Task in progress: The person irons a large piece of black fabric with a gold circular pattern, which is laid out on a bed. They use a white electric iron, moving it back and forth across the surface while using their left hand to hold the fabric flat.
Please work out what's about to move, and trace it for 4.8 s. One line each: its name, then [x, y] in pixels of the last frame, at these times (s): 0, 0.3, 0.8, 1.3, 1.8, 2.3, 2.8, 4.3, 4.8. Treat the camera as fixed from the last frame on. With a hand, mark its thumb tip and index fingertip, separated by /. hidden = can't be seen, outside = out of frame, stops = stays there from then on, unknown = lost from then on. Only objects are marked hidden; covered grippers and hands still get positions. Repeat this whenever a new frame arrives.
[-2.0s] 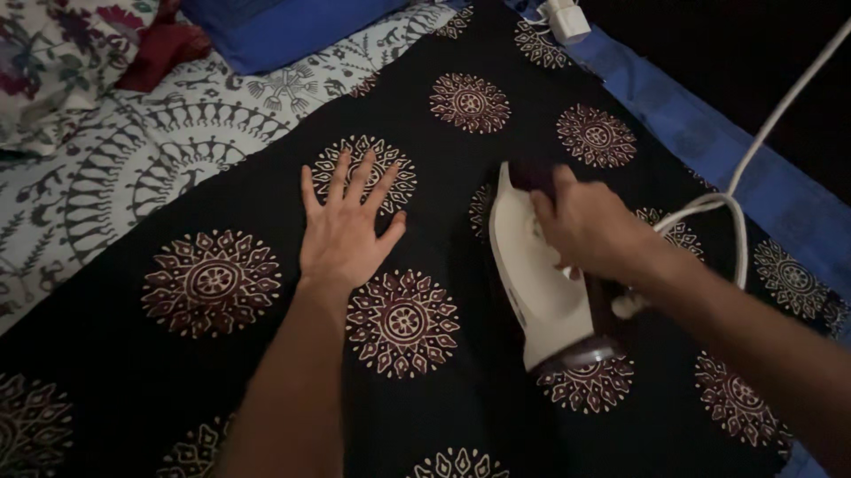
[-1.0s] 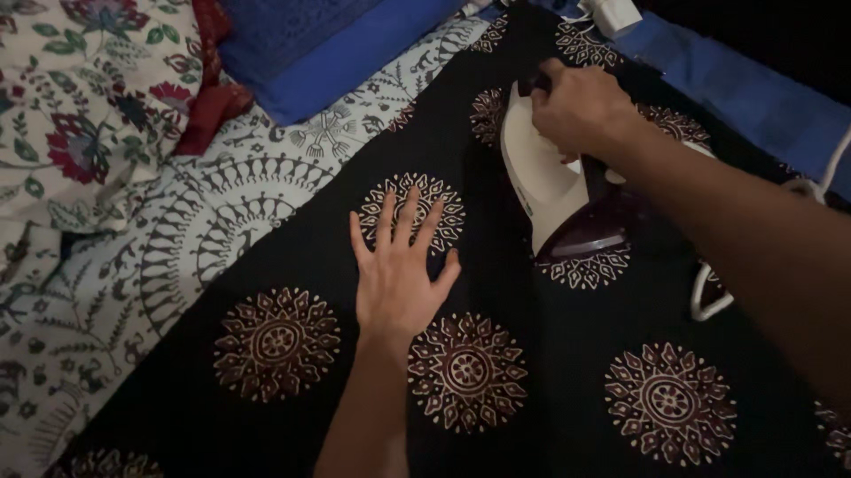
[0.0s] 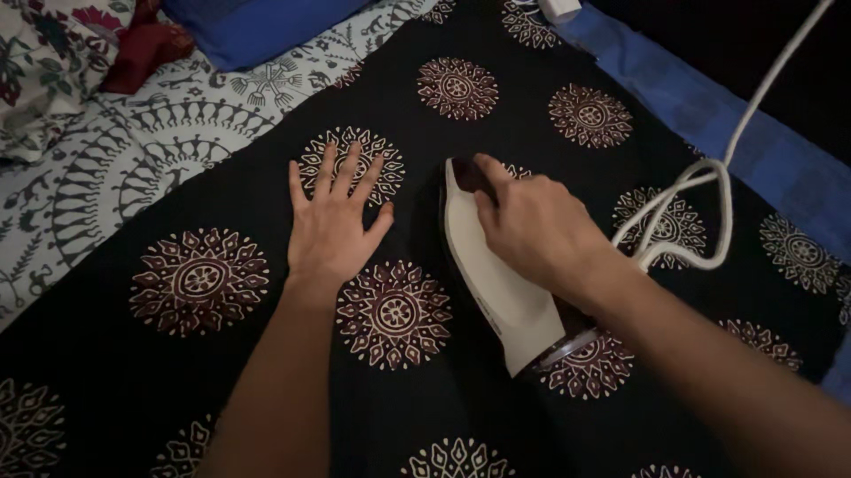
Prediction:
white and purple electric iron: [516, 272] [492, 228] [462, 142] [452, 127] [477, 227] [454, 174] [437, 131] [429, 165] [584, 239]
left hand: [389, 206]/[381, 155] [389, 208]/[379, 155] [399, 210]/[384, 155] [395, 209]/[381, 154] [388, 212]/[377, 155] [379, 202]/[369, 151] [379, 205]/[365, 153] [379, 203]/[359, 149] [372, 202]/[359, 153]
right hand: [480, 195]/[485, 154] [461, 151]/[469, 123] [429, 63]/[438, 42] [415, 56]/[423, 32] [439, 150]/[441, 112] [417, 102]/[432, 85] [393, 56]/[402, 44] [396, 91]/[403, 66] [561, 175]/[560, 130]

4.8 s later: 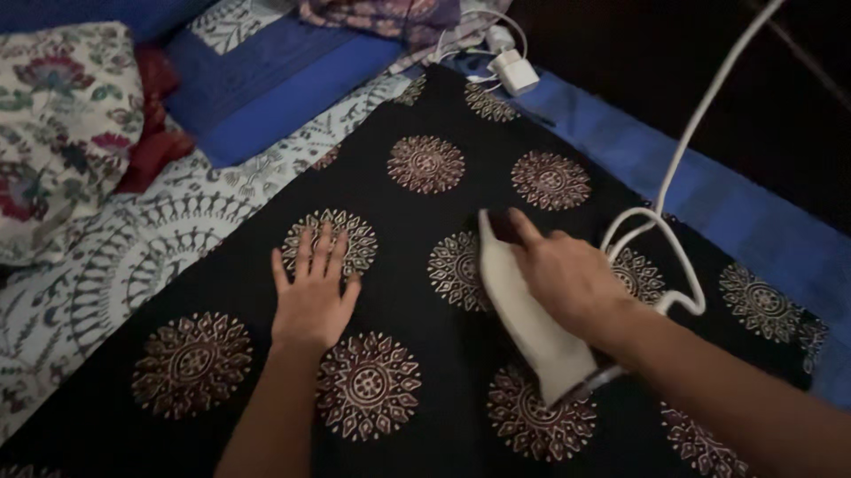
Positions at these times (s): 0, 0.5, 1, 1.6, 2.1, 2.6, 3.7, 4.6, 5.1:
white and purple electric iron: [545, 308] [633, 251] [611, 215] [632, 229] [643, 347] [565, 437] [381, 305] [372, 445] [361, 314]
left hand: [355, 275]/[340, 231] [438, 253]/[424, 219] [488, 222]/[471, 184] [485, 234]/[464, 198] [428, 353]/[401, 302] [352, 413]/[323, 361] [222, 412]/[193, 358] [229, 417]/[192, 367] [230, 416]/[192, 365]
right hand: [518, 251]/[518, 207] [618, 188]/[629, 161] [593, 150]/[603, 136] [603, 166]/[614, 162] [611, 294]/[616, 254] [524, 396]/[519, 327] [333, 251]/[344, 210] [323, 380]/[346, 325] [322, 259]/[340, 224]

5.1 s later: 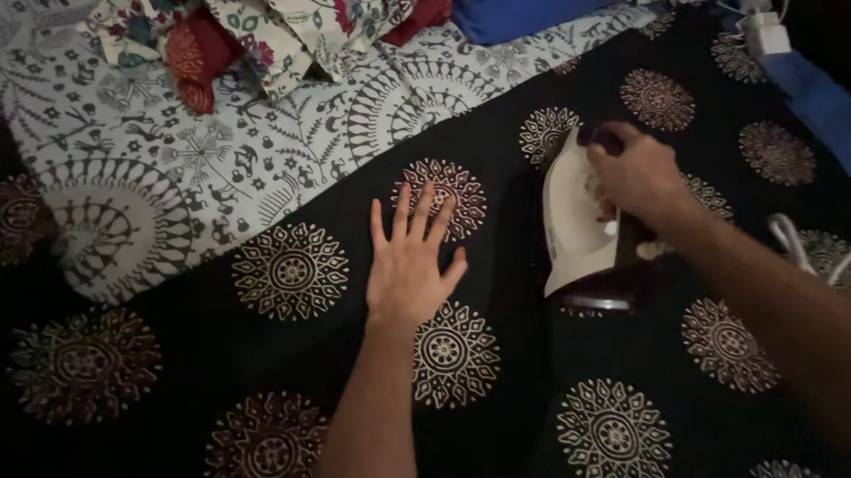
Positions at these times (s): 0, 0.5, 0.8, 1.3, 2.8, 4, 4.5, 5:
white and purple electric iron: [590, 219] [583, 194] [590, 270] [583, 296] [545, 185] [570, 284] [521, 204] [508, 332]
left hand: [462, 251]/[449, 196] [458, 251]/[446, 195] [456, 251]/[444, 192] [454, 252]/[442, 197] [435, 249]/[430, 194] [305, 327]/[274, 274] [305, 328]/[273, 276] [298, 325]/[266, 273]
right hand: [593, 153]/[609, 130] [579, 128]/[595, 103] [569, 206]/[584, 172] [569, 228]/[588, 195] [522, 122]/[528, 91] [537, 218]/[556, 180] [485, 140]/[510, 113] [471, 273]/[491, 225]

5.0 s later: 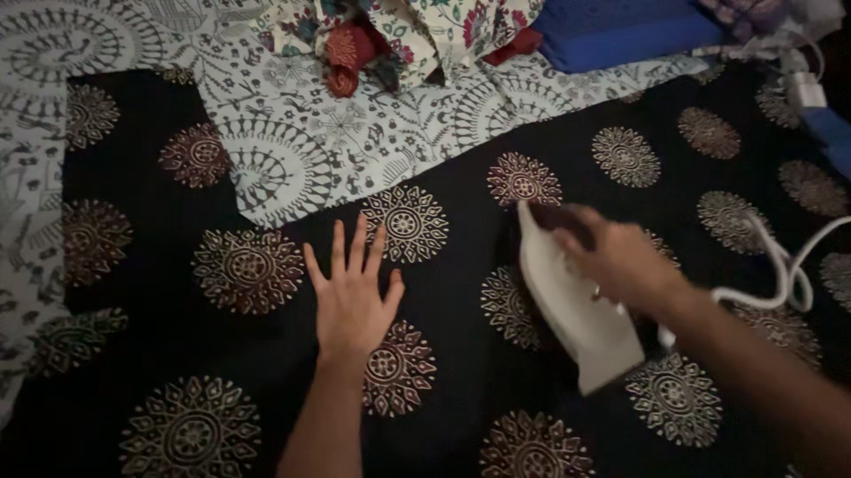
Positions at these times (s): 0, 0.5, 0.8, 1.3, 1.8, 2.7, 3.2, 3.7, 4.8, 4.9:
white and purple electric iron: [581, 296] [568, 324] [535, 247] [522, 216] [522, 329] [496, 344] [469, 285] [498, 434] [416, 328] [419, 324]
left hand: [397, 272]/[379, 225] [394, 271]/[377, 222] [397, 271]/[380, 222] [395, 271]/[377, 225] [383, 281]/[364, 231] [335, 338]/[303, 292] [336, 337]/[302, 292] [331, 384]/[295, 335] [326, 380]/[292, 332] [328, 377]/[292, 330]
right hand: [558, 241]/[573, 209] [540, 264]/[557, 233] [514, 188]/[529, 150] [492, 154]/[501, 128] [488, 259]/[499, 219] [456, 284]/[477, 236] [418, 225]/[440, 206] [451, 362]/[467, 324] [364, 264]/[363, 222] [370, 268]/[369, 230]

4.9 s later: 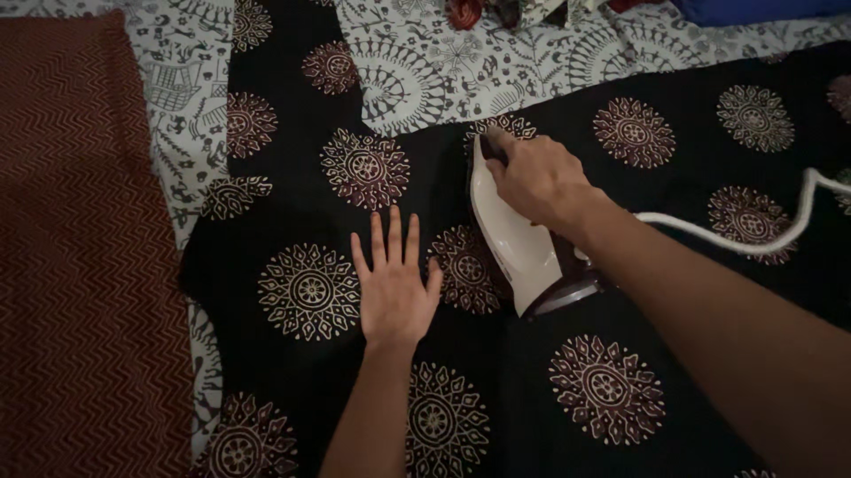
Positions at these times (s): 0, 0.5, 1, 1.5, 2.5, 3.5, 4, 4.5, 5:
white and purple electric iron: [525, 228] [554, 300] [674, 397] outside outside outside outside outside outside
left hand: [434, 261]/[411, 215] [437, 266]/[411, 220] [560, 335]/[541, 283] [700, 349]/[683, 296] [771, 271]/[758, 225] [783, 270]/[774, 222] [816, 276]/[806, 231] outside outside
right hand: [493, 165]/[495, 136] [518, 227]/[518, 185] [644, 313]/[642, 261] outside outside outside outside outside outside

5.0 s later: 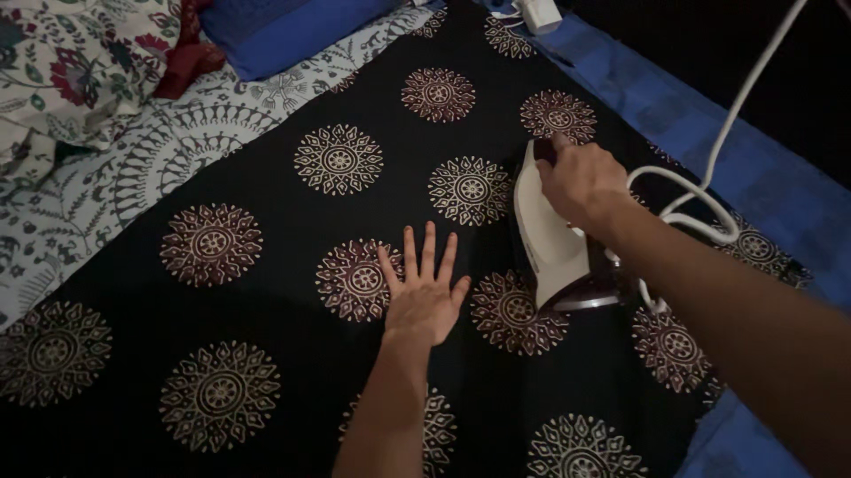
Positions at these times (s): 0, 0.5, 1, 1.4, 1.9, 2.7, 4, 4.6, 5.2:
white and purple electric iron: [561, 230] [615, 326] [668, 312] [659, 249] [646, 202] [684, 317] [471, 444] [410, 370] [372, 299]
left hand: [466, 277]/[451, 233] [485, 277]/[454, 234] [544, 270]/[516, 228] [546, 242]/[522, 200] [545, 238]/[523, 195] [539, 268]/[520, 226] [366, 411]/[339, 362] [354, 410]/[324, 362] [338, 429]/[311, 393]
right hand: [539, 161]/[558, 140] [594, 252]/[612, 219] [653, 239]/[669, 208] [651, 180]/[670, 160] [628, 135]/[644, 115] [661, 240]/[672, 208] [410, 393]/[448, 366] [351, 309]/[385, 289] [306, 251]/[324, 218]

